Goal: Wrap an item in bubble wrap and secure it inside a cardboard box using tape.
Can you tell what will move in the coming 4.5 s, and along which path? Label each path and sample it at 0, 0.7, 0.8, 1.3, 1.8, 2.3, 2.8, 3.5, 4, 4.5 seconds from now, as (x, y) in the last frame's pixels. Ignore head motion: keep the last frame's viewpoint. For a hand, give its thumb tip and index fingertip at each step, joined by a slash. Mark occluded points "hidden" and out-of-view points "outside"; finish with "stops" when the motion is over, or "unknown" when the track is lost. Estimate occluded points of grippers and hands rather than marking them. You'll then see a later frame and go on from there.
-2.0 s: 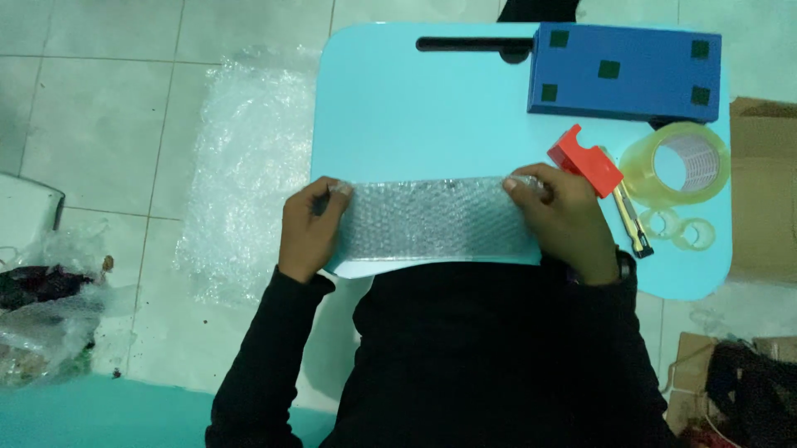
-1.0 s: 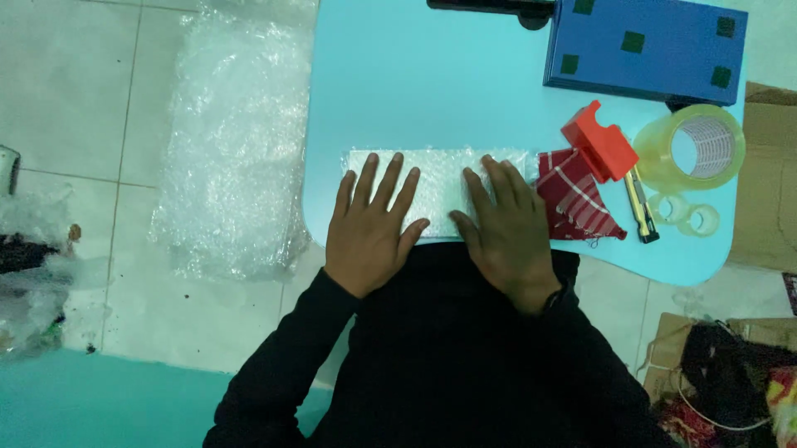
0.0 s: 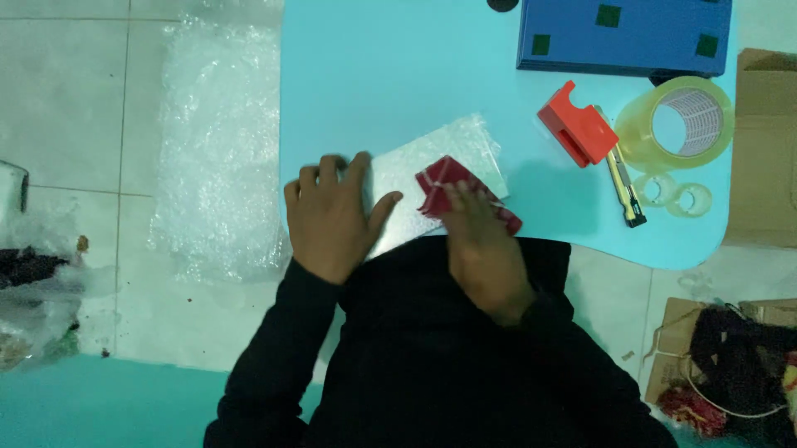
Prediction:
bubble-wrapped flat rectangular item: (413, 187) (436, 211) (431, 207) (436, 197) (434, 201) (437, 216) (425, 202) (400, 139) (388, 148) (398, 171)
red plaid cloth: (458, 193) (439, 194) (474, 167) (413, 220) (567, 182) (527, 206) (516, 215) (516, 215) (516, 215) (567, 172)
left hand: (398, 198)/(366, 155) (387, 216)/(364, 169) (388, 218)/(363, 176) (383, 209)/(363, 176) (387, 222)/(361, 185) (382, 237)/(369, 207) (381, 246)/(375, 208) (326, 122)/(317, 86) (361, 190)/(329, 146) (386, 228)/(372, 167)
right hand: (454, 227)/(448, 206) (444, 238)/(409, 206) (466, 209)/(444, 174) (439, 256)/(415, 218) (575, 188)/(585, 161) (525, 281)/(532, 279) (461, 256)/(460, 222) (474, 105)/(442, 89) (470, 159)/(478, 111) (481, 210)/(488, 167)

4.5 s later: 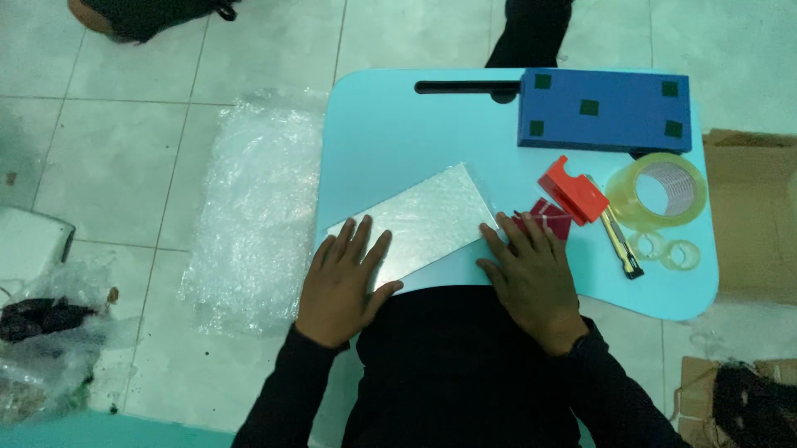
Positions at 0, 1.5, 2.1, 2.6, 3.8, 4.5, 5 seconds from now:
bubble-wrapped flat rectangular item: (408, 227) (404, 200) (400, 197) (404, 185) (396, 180) stops
red plaid cloth: (545, 224) (473, 180) (458, 167) (460, 153) stops
red tape dispenser: (573, 192) (573, 192) (573, 192) (573, 192) (523, 146) (505, 145) (519, 164)
left hand: (400, 281)/(387, 229) (402, 246)/(388, 185) (416, 259)/(397, 178) (407, 259)/(383, 161) (520, 164)/(537, 106) (516, 190)/(502, 84) (516, 205)/(527, 119)
right hand: (482, 265)/(485, 228) (458, 210)/(462, 179) (414, 219)/(436, 176) (426, 211)/(442, 168) (531, 174)/(565, 135) (514, 192)/(519, 156) (532, 204)/(532, 202)

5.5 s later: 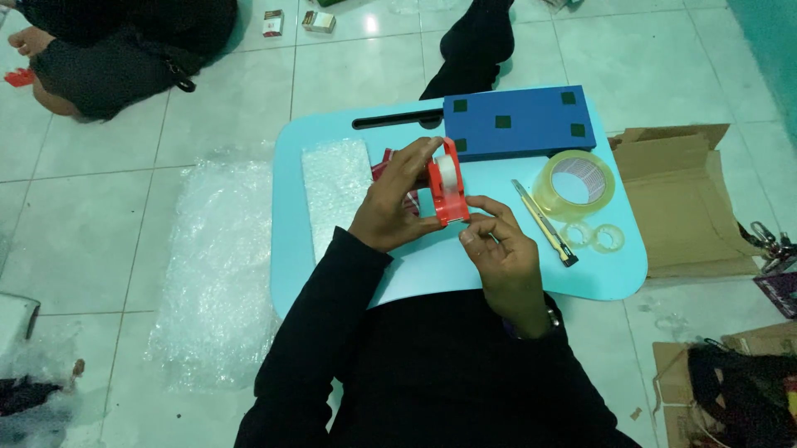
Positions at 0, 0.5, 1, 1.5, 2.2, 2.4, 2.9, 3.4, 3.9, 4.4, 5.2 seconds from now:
red plaid cloth: (391, 174) (391, 174) (391, 174) (391, 174) (391, 174) (391, 174) (391, 174) (416, 164) stops
red tape dispenser: (447, 183) (448, 184) (454, 187) (462, 181) (490, 199) stops
left hand: (457, 224)/(439, 139) (463, 226)/(441, 139) (467, 230)/(447, 140) (474, 224)/(451, 135) (484, 245)/(486, 163) (470, 289)/(467, 259) (393, 288)/(392, 278) (353, 249)/(351, 228) (376, 249)/(367, 217) (368, 225)/(360, 188) (325, 201)/(293, 169)
right hand: (462, 232)/(462, 238) (459, 233)/(461, 236) (464, 232)/(467, 233) (490, 238)/(491, 239) (580, 241)/(532, 251) (511, 262)/(479, 278) (445, 239)/(433, 229) (418, 218)/(425, 195) (404, 238)/(404, 237) (416, 214)/(416, 200) (406, 221)/(416, 193)

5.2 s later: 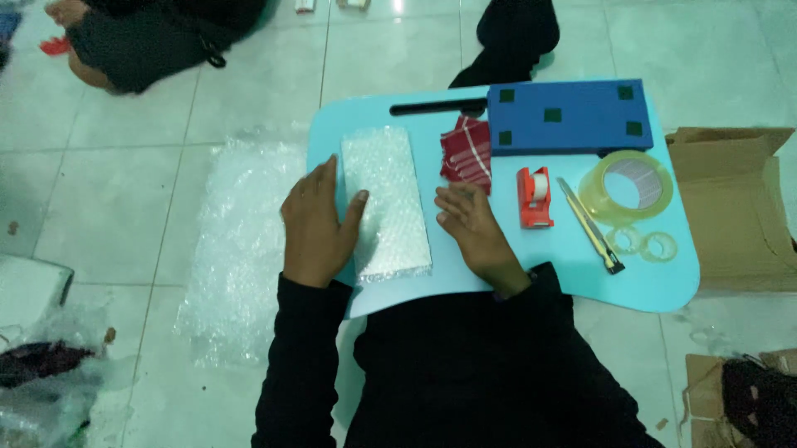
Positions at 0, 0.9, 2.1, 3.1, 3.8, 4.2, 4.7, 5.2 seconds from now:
bubble-wrapped flat rectangular item: (386, 203) (387, 202) (388, 220) (389, 217) (390, 228) (392, 230) (397, 228) (397, 223)
left hand: (362, 195)/(330, 159) (352, 189)/(336, 184) (391, 246)/(375, 201) (395, 250)/(375, 202) (391, 259)/(368, 209) (395, 262)/(371, 208) (400, 258)/(376, 208) (403, 256)/(376, 202)
right hand: (441, 218)/(451, 190) (437, 215)/(455, 194) (477, 217)/(479, 218) (434, 229)/(445, 234) (453, 235)/(447, 244) (445, 243)/(435, 257) (460, 233)/(453, 225) (447, 232)/(442, 245)

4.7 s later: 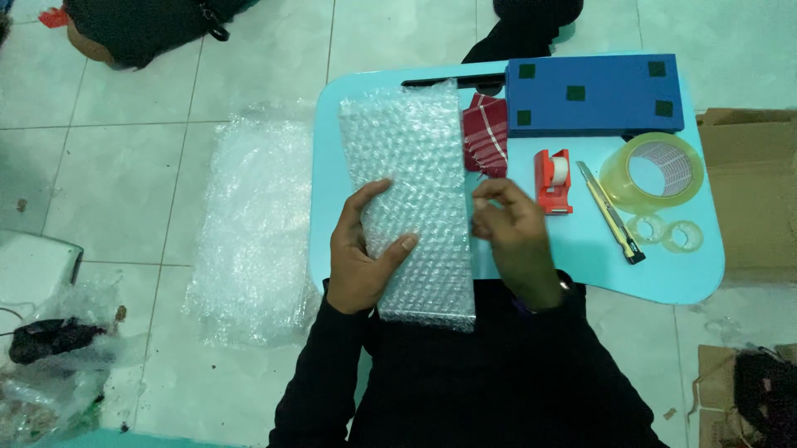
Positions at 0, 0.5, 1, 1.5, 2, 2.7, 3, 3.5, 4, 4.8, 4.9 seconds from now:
bubble-wrapped flat rectangular item: (410, 205) (410, 200) (399, 192) stops
red plaid cloth: (486, 136) (486, 136) (486, 136) (486, 136) (486, 136) (486, 136) (486, 136) (483, 176) (492, 262) (494, 304) (497, 283)
left hand: (413, 237)/(387, 184) (416, 235)/(387, 178) (393, 204)/(346, 158) (400, 208)/(367, 163) (402, 193)/(392, 153) (400, 193)/(386, 152) (403, 198)/(385, 154) (404, 207)/(393, 161) (471, 261)/(472, 261) (486, 271)/(481, 290) (477, 248)/(468, 267)
right hand: (476, 210)/(468, 202) (461, 209)/(456, 223) (462, 222)/(459, 208) (435, 234)/(435, 208) (399, 276)/(400, 222) (404, 279)/(399, 230) (440, 224)/(441, 189) (483, 213)/(485, 207) (501, 253)/(488, 252) (531, 255)/(509, 287) (539, 254)/(514, 270)

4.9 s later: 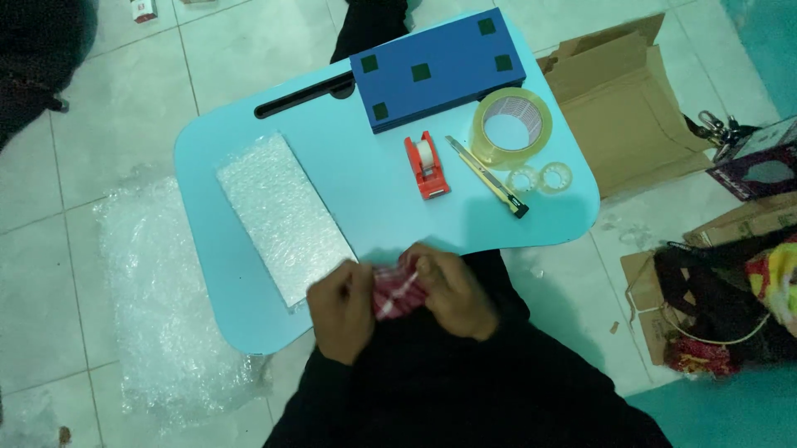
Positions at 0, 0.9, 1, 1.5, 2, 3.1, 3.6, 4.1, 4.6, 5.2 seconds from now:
red plaid cloth: (398, 290) (388, 198) (382, 193) (378, 203) (378, 203) (378, 203) (378, 203) (378, 203) (378, 203) hidden
flattened brown cardboard box: (618, 109) (618, 109) (618, 109) (618, 109) (618, 109) (618, 109) (626, 116) (622, 106) (656, 112) (454, 168)
left hand: (366, 265)/(366, 283) (440, 237)/(405, 192) (444, 235)/(412, 190) (334, 267)/(306, 235) (343, 276)/(309, 238) (638, 212)/(668, 156) unknown
right hand: (420, 255)/(409, 273) (498, 239)/(498, 226) (489, 242)/(487, 225) (471, 238)/(476, 226) (370, 289)/(369, 247) (715, 148)/(696, 155) (650, 158)/(635, 166) (645, 142)/(639, 148) (684, 167)/(684, 185) (577, 179)/(557, 181)

